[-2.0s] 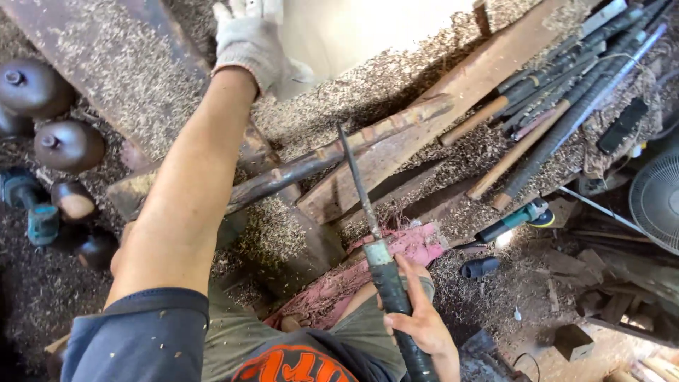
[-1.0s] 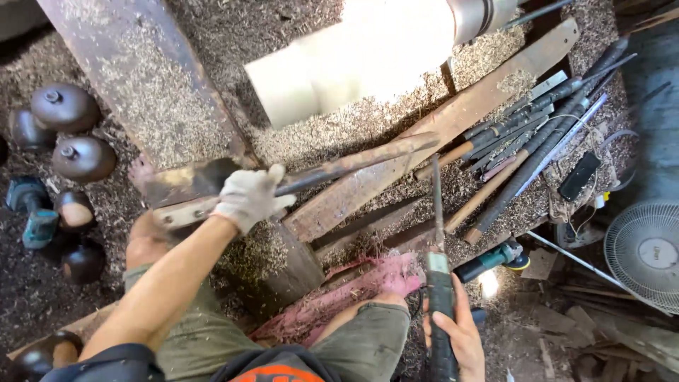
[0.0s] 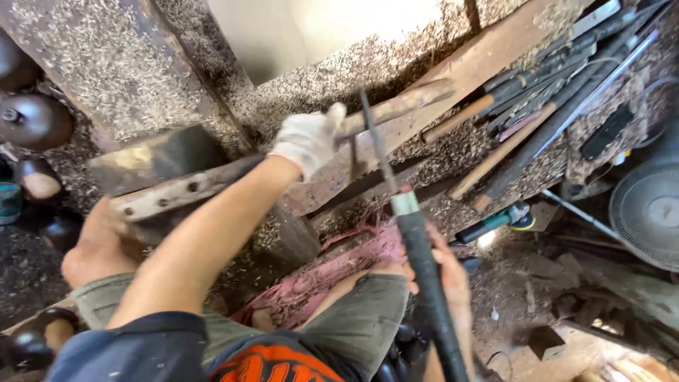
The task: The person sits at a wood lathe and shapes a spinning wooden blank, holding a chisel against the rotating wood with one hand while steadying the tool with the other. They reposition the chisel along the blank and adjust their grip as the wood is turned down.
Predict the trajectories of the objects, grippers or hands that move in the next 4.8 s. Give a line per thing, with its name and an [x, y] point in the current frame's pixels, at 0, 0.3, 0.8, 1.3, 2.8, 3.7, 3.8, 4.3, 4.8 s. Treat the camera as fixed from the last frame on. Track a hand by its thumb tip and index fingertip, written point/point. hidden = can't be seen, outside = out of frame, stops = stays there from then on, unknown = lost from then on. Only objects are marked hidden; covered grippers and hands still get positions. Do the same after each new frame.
long turning chisel with black wrapped handle: [410, 221] [382, 224] [373, 206] [364, 202] [383, 193] [354, 209] [354, 209] [354, 206] [361, 201]
wooden tool rest bar with three holes: [278, 157] [236, 158] [220, 162] stops
left hand: [329, 128]/[330, 118] [295, 124]/[313, 113] [331, 136]/[344, 111] [328, 143]/[341, 114] [332, 148]/[330, 124] [325, 139]/[333, 120] [322, 142]/[333, 120] [307, 144]/[318, 123] [307, 148]/[310, 128]
right hand: [430, 253]/[416, 215] [391, 278]/[386, 241] [364, 261]/[386, 199] [361, 260]/[382, 202] [398, 252]/[399, 189] [350, 269]/[370, 212] [348, 269]/[368, 213] [358, 265]/[368, 210] [373, 259]/[374, 202]

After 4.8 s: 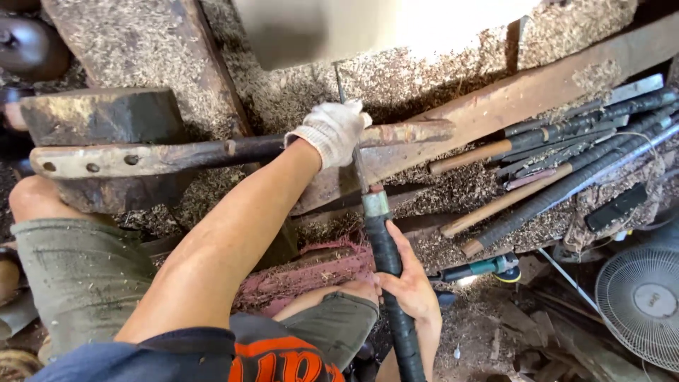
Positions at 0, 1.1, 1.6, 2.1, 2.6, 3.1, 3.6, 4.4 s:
long turning chisel with black wrapped handle: [378, 218] [366, 219] [365, 219] [368, 213] [375, 211] [368, 214] [352, 214] [375, 211]
left hand: [339, 149]/[347, 130] [340, 145]/[353, 127] [335, 149]/[356, 128] [333, 144]/[345, 125] [331, 146]/[337, 128] [329, 137]/[336, 123] [329, 142]/[346, 123] [337, 147]/[346, 126]
right hand: [375, 280]/[390, 222] [352, 280]/[376, 229] [350, 282]/[375, 233] [362, 274]/[378, 224] [374, 273]/[386, 218] [360, 277]/[375, 222] [336, 278]/[360, 230] [372, 274]/[383, 224]

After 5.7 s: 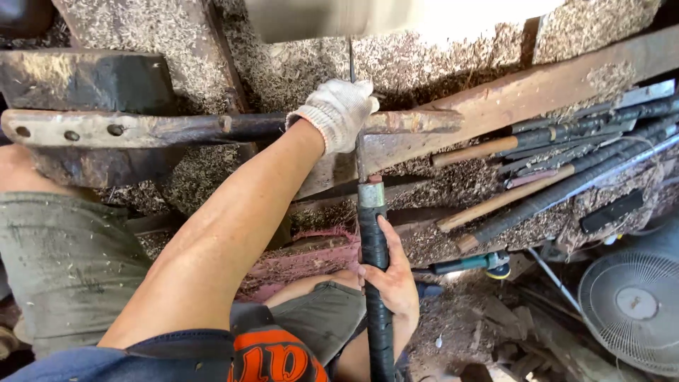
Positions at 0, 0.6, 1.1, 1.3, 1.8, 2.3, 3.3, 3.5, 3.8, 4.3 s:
long turning chisel with black wrapped handle: [372, 207] [362, 212] [383, 203] [393, 196] [403, 196] [376, 203] [379, 203] [390, 196] [408, 188] [429, 175]
left hand: [346, 131]/[358, 115] [336, 136]/[351, 120] [339, 130]/[351, 107] [350, 138]/[357, 111] [360, 138]/[359, 114] [343, 135]/[357, 115] [348, 130]/[355, 110] [353, 130]/[361, 108] [366, 131]/[367, 105] [377, 130]/[368, 108]
right hand: [359, 271]/[380, 220] [345, 273]/[369, 226] [379, 263]/[391, 211] [393, 258]/[403, 206] [402, 261]/[412, 205] [364, 267]/[386, 217] [369, 265]/[389, 214] [387, 260]/[400, 208] [408, 251]/[417, 198] [437, 241]/[438, 185]

